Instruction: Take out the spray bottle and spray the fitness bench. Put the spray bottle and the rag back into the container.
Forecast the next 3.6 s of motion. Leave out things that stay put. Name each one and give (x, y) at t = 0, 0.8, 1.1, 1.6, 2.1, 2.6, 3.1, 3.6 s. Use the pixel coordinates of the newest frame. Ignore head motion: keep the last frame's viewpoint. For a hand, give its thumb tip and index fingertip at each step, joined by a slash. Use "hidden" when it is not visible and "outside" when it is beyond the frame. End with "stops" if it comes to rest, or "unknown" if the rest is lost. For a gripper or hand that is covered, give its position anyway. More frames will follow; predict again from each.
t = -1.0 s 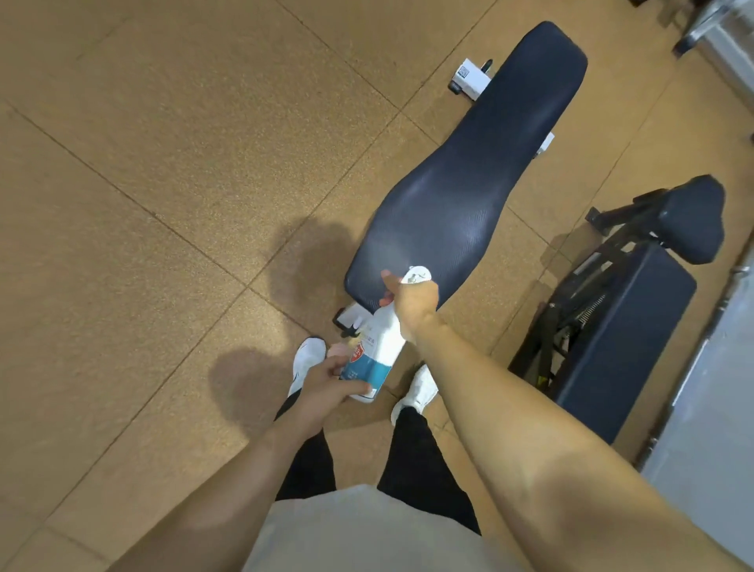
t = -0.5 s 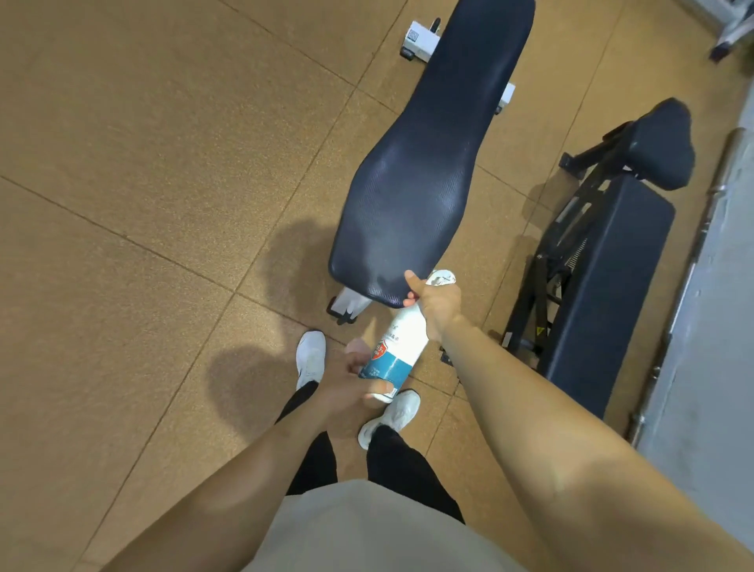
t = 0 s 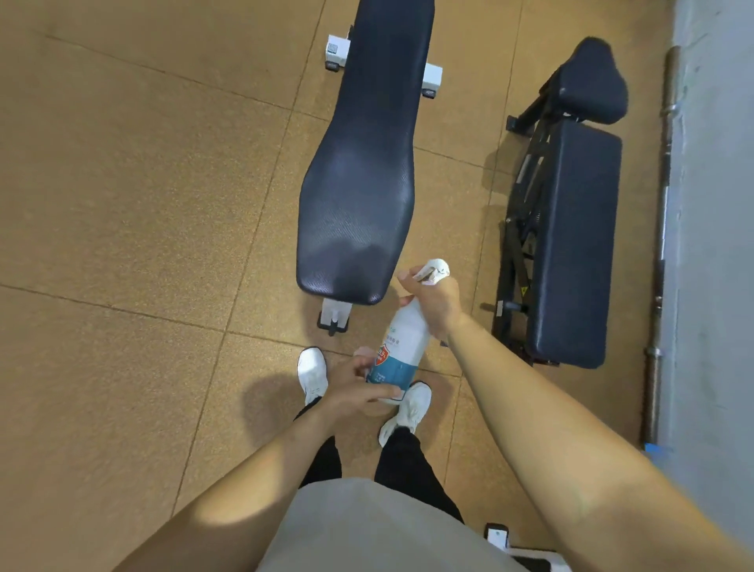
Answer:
white spray bottle with teal label: (404, 340) (576, 430) (684, 511) outside outside outside (718, 529) (671, 506)
pink and white rag: (363, 354) (526, 394) (650, 460) outside outside outside (715, 494) (675, 480)
left hand: (402, 397)/(387, 364) (547, 475)/(530, 430) (653, 544)/(636, 493) (727, 540)/(748, 539) outside outside (719, 495)/(716, 492) (677, 474)/(676, 478)
right hand: (399, 276)/(411, 282) (611, 402)/(602, 405) (726, 499)/(716, 502) outside outside outside (727, 537)/(719, 539) (677, 512)/(671, 513)

